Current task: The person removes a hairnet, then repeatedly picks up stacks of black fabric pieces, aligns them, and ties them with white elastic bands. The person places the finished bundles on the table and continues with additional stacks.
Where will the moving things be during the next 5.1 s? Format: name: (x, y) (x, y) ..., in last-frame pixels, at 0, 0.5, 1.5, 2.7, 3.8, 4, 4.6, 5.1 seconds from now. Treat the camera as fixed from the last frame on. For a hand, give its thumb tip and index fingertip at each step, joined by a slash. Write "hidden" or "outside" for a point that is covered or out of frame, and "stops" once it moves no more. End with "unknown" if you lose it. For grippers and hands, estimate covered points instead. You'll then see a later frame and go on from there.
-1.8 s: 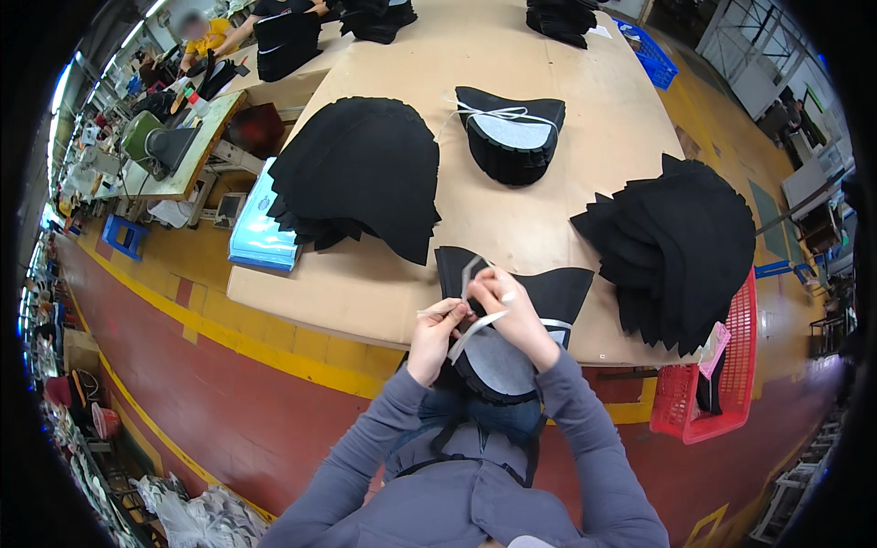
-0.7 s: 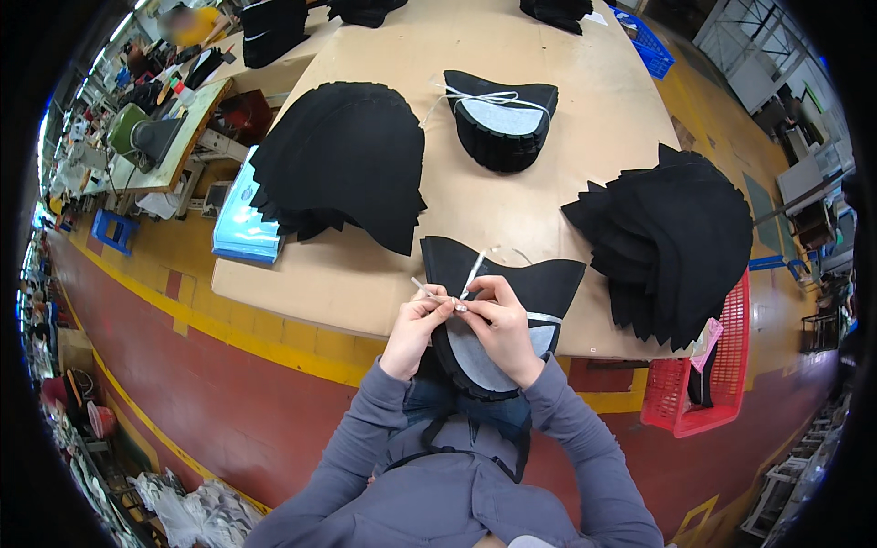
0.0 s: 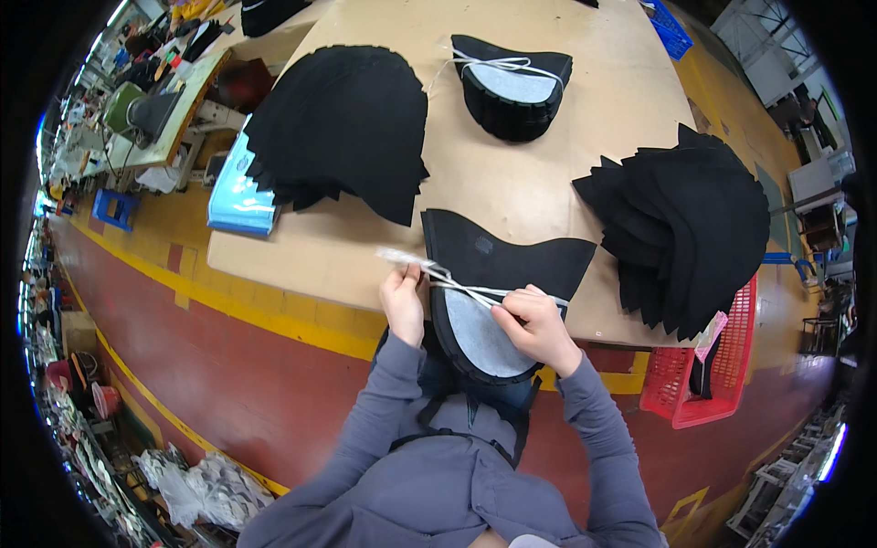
tied bundle of black fabric pieces with grey patch: (499, 292) (499, 292) (503, 62) (518, 57) stops
white elastic band: (463, 288) (481, 286) (504, 51) (522, 38) stops
stack of black notched fabric pieces: (348, 123) (348, 123) (348, 123) (334, 159) (470, 247) (485, 252) (494, 251) (481, 262)
left hand: (411, 260)/(425, 265) (420, 287)/(426, 291) (471, 54)/(480, 33) (329, 210)/(315, 170) (440, 267)/(411, 230) (440, 274)/(423, 228) (440, 236)/(438, 195) (363, 123)/(361, 114)
right hand: (495, 312)/(513, 320) (600, 294)/(602, 282) (586, 106)/(596, 84) (406, 206)/(421, 183) (506, 280)/(535, 256) (529, 306)/(561, 260) (530, 294)/(544, 265) (536, 270)/(532, 264)

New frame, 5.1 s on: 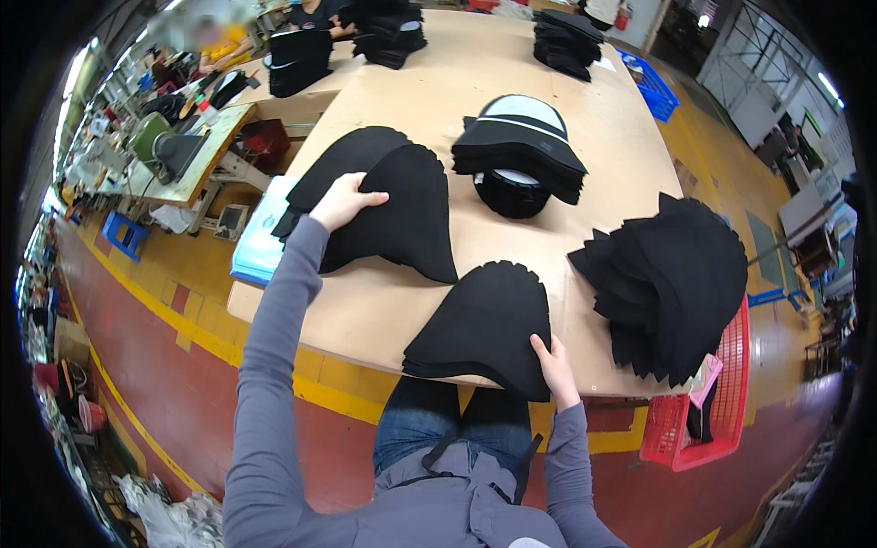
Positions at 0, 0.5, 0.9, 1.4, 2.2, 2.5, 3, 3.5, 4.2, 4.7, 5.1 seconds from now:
stack of black notched fabric pieces: (486, 329) (492, 357) (482, 324) (493, 326) (486, 332) (487, 326) (486, 325) (479, 318) (479, 315) (512, 309) (506, 325)
left hand: (385, 200)/(383, 191) (453, 297)/(451, 279) (459, 316)/(449, 296) (461, 363)/(437, 284) (379, 268)/(400, 232) (381, 260)/(411, 235) (375, 224)/(388, 215) (499, 378)/(518, 346) (446, 341)/(438, 269) (470, 347)/(463, 304) (461, 359)/(459, 320)
right hand: (535, 335)/(531, 331) (582, 326)/(530, 339) (509, 347)/(528, 322) (520, 371)/(563, 309) (527, 344)/(524, 340) (530, 338)/(528, 336) (529, 337)/(527, 335) (563, 324)/(529, 337) (509, 381)/(523, 333) (525, 358)/(557, 313) (534, 358)/(549, 328)

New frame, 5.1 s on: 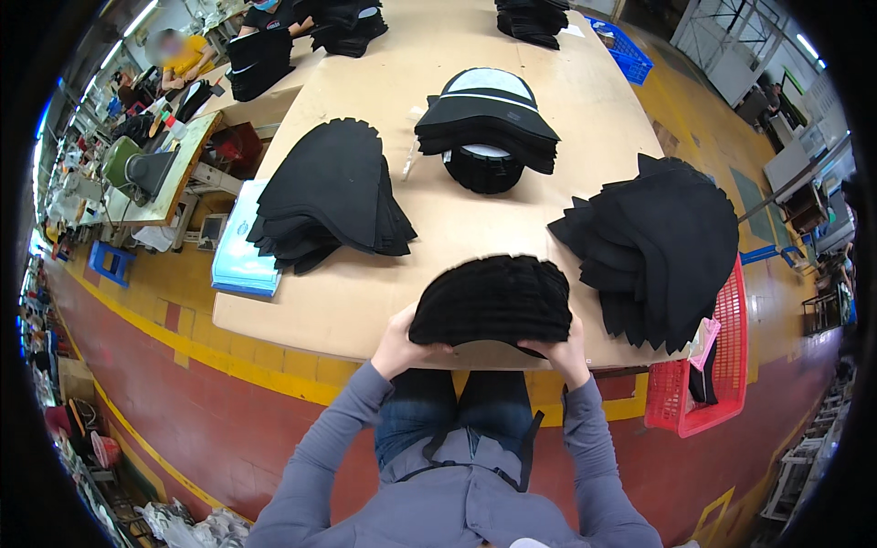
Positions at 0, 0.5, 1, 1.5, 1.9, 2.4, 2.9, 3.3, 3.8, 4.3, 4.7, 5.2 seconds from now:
stack of black notched fabric pieces: (492, 301) (500, 302) (453, 305) (427, 303) (418, 301) (414, 301) (419, 300) (422, 301) (425, 302) (455, 308) (449, 307) (462, 309)
left hand: (448, 341)/(443, 302) (426, 392)/(450, 338) (456, 409)/(456, 355) (441, 379)/(446, 360) (438, 373)/(442, 355) (436, 366)/(446, 358) (437, 369)/(448, 351) (423, 370)/(440, 357) (444, 382)/(443, 361) (463, 392)/(448, 357) (459, 390)/(447, 362) (465, 399)/(448, 372)
right hand: (524, 333)/(536, 300) (526, 321)/(527, 282) (479, 302)/(476, 266) (453, 348)/(469, 329) (433, 336)/(447, 323) (419, 331)/(426, 316) (432, 335)/(436, 318) (497, 212)/(489, 216) (443, 293)/(453, 256) (486, 346)/(503, 316) (472, 347)/(492, 323) (503, 330)/(516, 303)

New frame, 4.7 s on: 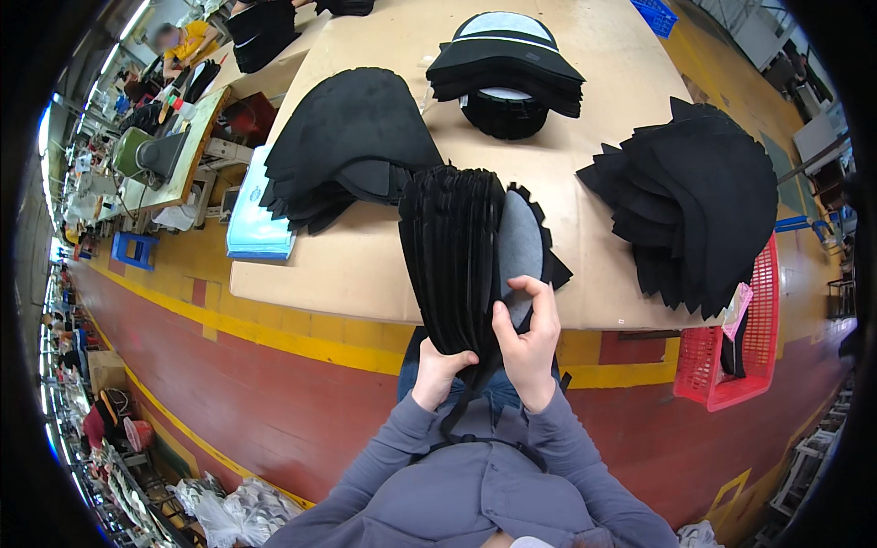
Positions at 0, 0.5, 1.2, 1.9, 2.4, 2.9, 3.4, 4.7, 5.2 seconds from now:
stack of black notched fabric pieces: (469, 263) (483, 265) (492, 266) (499, 269) (501, 268) (502, 267) (515, 273) (502, 267) (508, 269)
left hand: (480, 354)/(470, 324) (488, 364)/(470, 335) (491, 371)/(470, 338) (493, 375)/(475, 339) (475, 375)/(472, 330) (479, 378)/(472, 330) (492, 384)/(470, 321) (472, 373)/(468, 328) (473, 378)/(469, 324)
right hand: (494, 307)/(515, 281) (527, 288)/(541, 258) (512, 287)/(542, 257) (526, 299)/(530, 287) (502, 297)/(525, 288) (505, 303)/(522, 287) (526, 297)/(527, 288) (501, 294)/(517, 280) (501, 292)/(514, 287)

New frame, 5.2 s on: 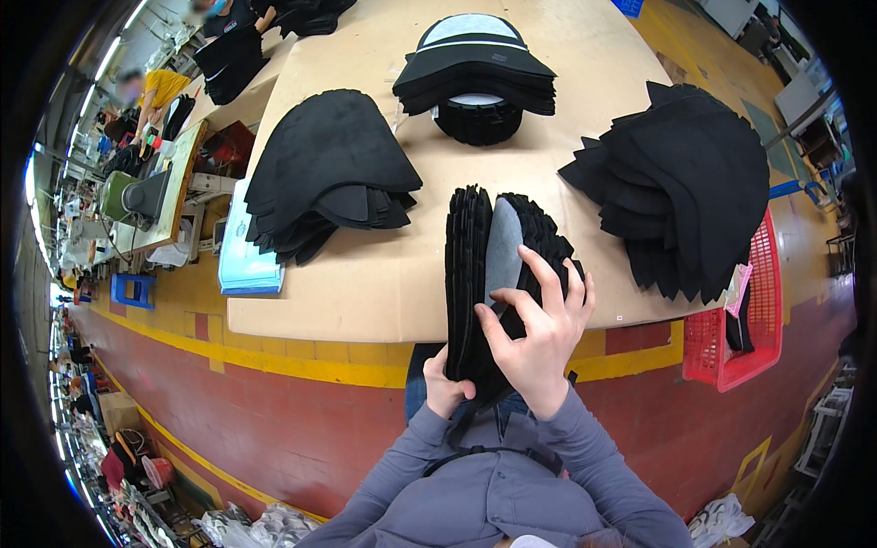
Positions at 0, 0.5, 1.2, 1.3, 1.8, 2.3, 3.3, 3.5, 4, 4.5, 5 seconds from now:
stack of black notched fabric pieces: (497, 281) (495, 280) (491, 280) (494, 281) (493, 281) (497, 280) (502, 281) (501, 281) (513, 290) (528, 293) (509, 268)
left hand: (474, 393)/(466, 337) (473, 390)/(464, 337) (472, 388)/(463, 334) (472, 389)/(462, 333) (472, 389)/(462, 331) (477, 390)/(460, 329) (493, 388)/(462, 330) (487, 388)/(460, 326) (478, 332)/(438, 283) (371, 217)/(349, 174) (531, 361)/(481, 277)
right hand: (491, 308)/(503, 302) (497, 305)/(505, 307) (501, 304)/(503, 295) (490, 308)/(499, 294) (485, 318)/(499, 295) (487, 312)/(501, 299) (477, 311)/(505, 286) (494, 306)/(526, 268) (552, 304)/(596, 273) (559, 293)/(597, 264) (515, 282)/(558, 230)

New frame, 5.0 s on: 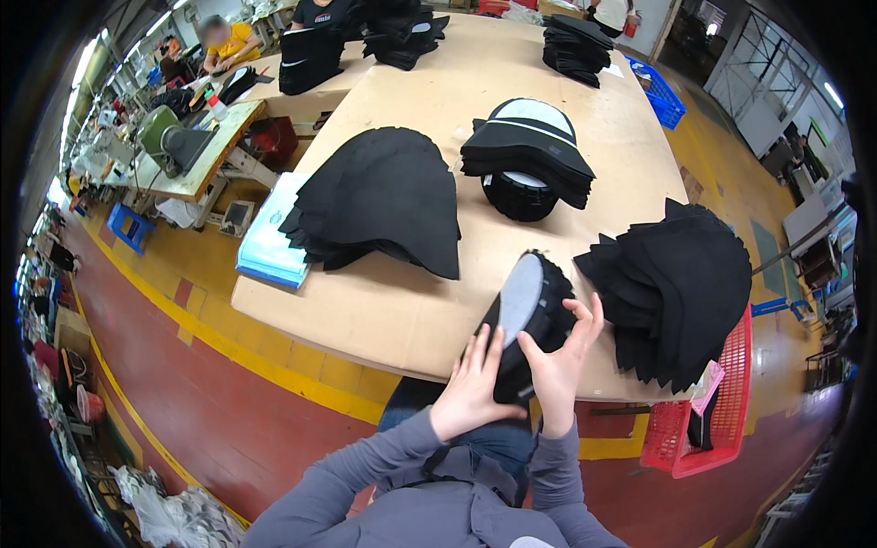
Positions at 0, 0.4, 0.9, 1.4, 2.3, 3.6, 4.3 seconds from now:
stack of black notched fabric pieces: (523, 323) (463, 313) (506, 349) (511, 316) (521, 269) stops
stack of black curved fabric pieces: (684, 284) (684, 284) (684, 284) (684, 284) (681, 282) (508, 341) (447, 330)
left hand: (516, 409)/(492, 328) (443, 328)/(425, 301) (471, 357)/(458, 285) (469, 321)/(472, 288) (476, 281)/(462, 262) (483, 342)/(447, 290) (427, 354)/(408, 308)
right hand: (524, 336)/(569, 302) (500, 315)/(528, 282) (532, 365)/(579, 305) (531, 352)/(559, 324) (687, 312)/(717, 327) (614, 358)/(602, 311) (497, 334)/(515, 294)

